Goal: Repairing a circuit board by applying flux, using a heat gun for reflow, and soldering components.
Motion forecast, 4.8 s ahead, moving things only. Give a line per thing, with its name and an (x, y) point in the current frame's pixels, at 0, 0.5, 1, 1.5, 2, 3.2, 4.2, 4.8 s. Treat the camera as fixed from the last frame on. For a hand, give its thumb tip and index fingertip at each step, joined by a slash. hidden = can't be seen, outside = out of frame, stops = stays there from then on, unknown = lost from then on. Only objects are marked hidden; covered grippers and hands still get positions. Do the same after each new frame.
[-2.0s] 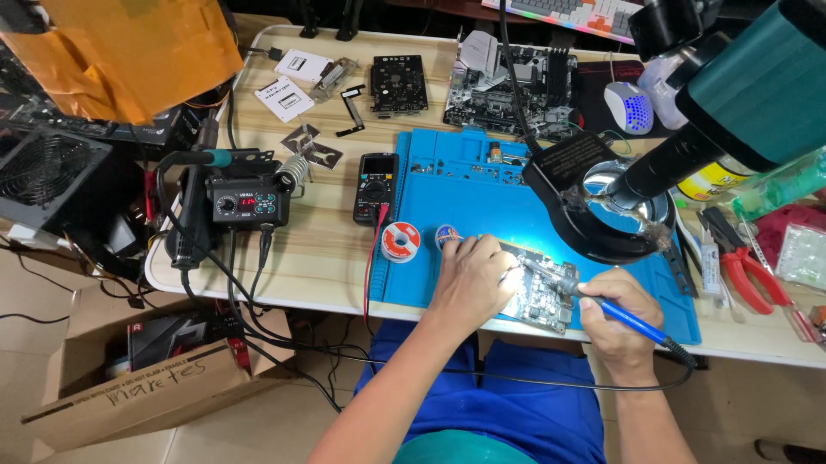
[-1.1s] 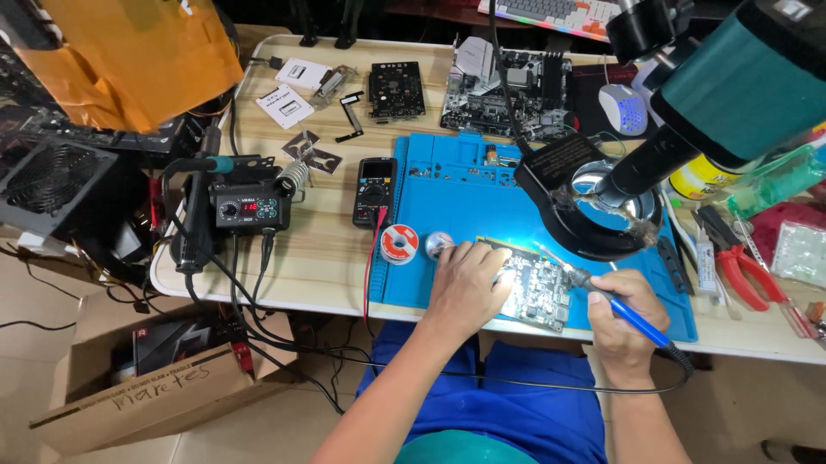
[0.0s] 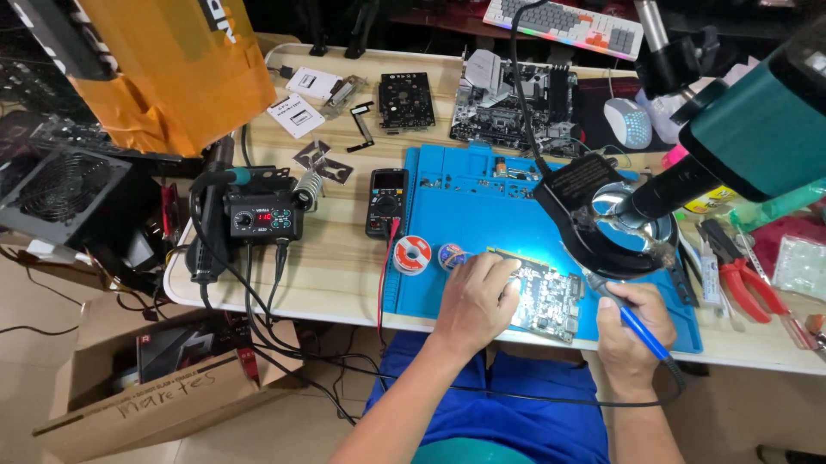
blue-handled soldering iron: (627, 313) (661, 384) (489, 392) (428, 386) (259, 345) (255, 284) (261, 249) (261, 225)
left hand: (503, 282)/(515, 267) (559, 391)/(548, 400) outside/(463, 415) (412, 446)/(397, 432) (261, 405)/(234, 407) (243, 327)/(239, 321) (254, 283)/(254, 275) (244, 234)/(238, 242)
right hand: (607, 298)/(611, 289) (641, 377)/(649, 353) (506, 410)/(497, 365) outside/(473, 408) (514, 396)/(514, 375) (528, 337)/(553, 315) (520, 335)/(543, 307) (486, 354)/(486, 318)

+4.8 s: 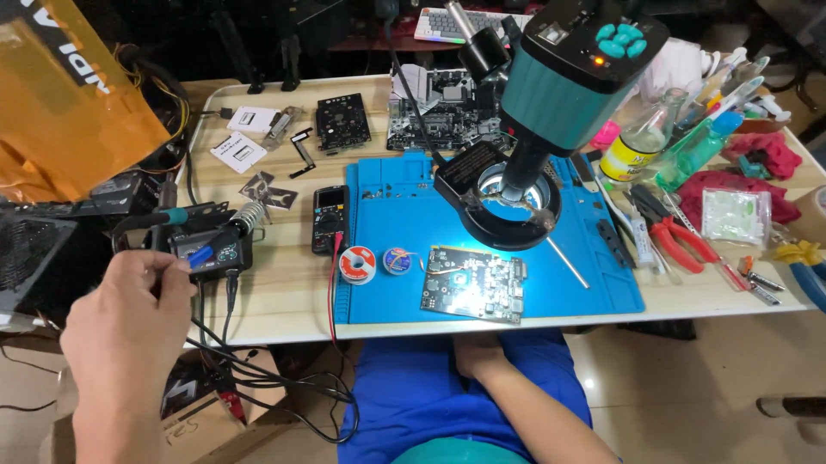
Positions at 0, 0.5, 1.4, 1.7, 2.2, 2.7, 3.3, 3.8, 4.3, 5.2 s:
blue-handled soldering iron: (203, 255) (205, 239) (216, 245) (221, 253) (212, 255) stops
silver precision knife: (567, 262) (567, 262) (567, 262) (567, 262) (567, 262) (567, 262) (570, 260) (591, 264) (540, 255) (520, 268)
left hand: (171, 262)/(170, 272) (186, 247)/(170, 250) (201, 270)/(193, 256) (221, 291)/(188, 262) (393, 357)/(385, 344) (429, 275)/(434, 261) (448, 268)/(448, 264) (440, 255)/(447, 252) (459, 258)/(452, 259) (454, 263)/(448, 266)
right hand: (459, 348)/(454, 313) (463, 348)/(451, 318) (454, 348)/(436, 310) (451, 349)/(442, 315) (488, 390)/(487, 381) (609, 282)/(609, 277) (571, 260)/(572, 254) (597, 257)/(583, 235) (510, 251)/(505, 253) (491, 268)/(493, 262)

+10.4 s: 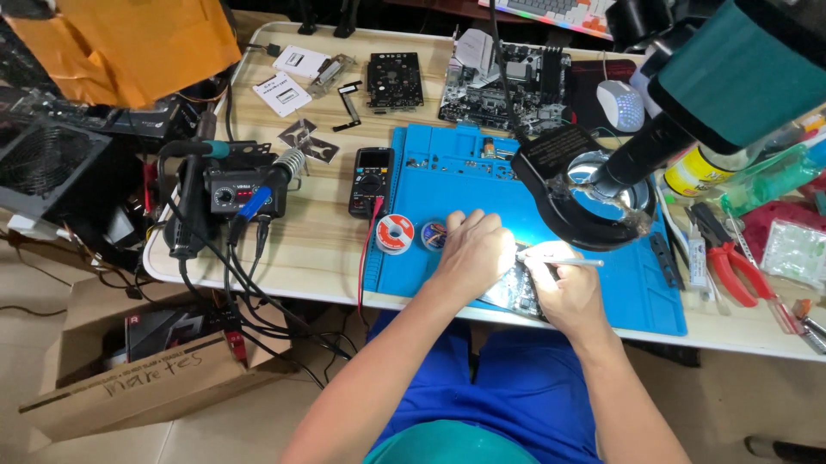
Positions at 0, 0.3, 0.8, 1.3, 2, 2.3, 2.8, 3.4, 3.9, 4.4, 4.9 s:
blue spool of desoldering wick: (434, 235) (431, 235) (431, 236) (430, 237) (438, 228) (513, 211) (635, 181) (653, 190) stops
silver precision knife: (563, 262) (563, 261) (592, 261) (606, 263) (605, 269) (610, 280) (590, 271) (589, 247) (585, 263) stops
white flux syringe: (697, 260) (697, 260) (697, 260) (697, 260) (697, 260) (697, 260) (697, 260) (697, 260) (699, 256) (701, 252) (718, 283)
left hand: (505, 251)/(492, 255) (496, 253)/(482, 258) (486, 235)/(482, 238) (405, 236)/(404, 234) (444, 242)/(445, 233) (451, 217)/(465, 201) (633, 179)/(644, 171) (592, 256)/(622, 242) (463, 359)/(463, 318) (476, 342)/(479, 319) (502, 395)/(502, 374)
right hand: (523, 257)/(525, 252) (522, 257)/(526, 253) (548, 253)/(546, 246) (569, 243)/(566, 235) (570, 245)/(572, 239) (587, 249)/(585, 246) (589, 249)/(592, 229) (607, 244)/(612, 220) (656, 257)/(671, 239) (696, 277)/(707, 267) (714, 308)/(722, 325)

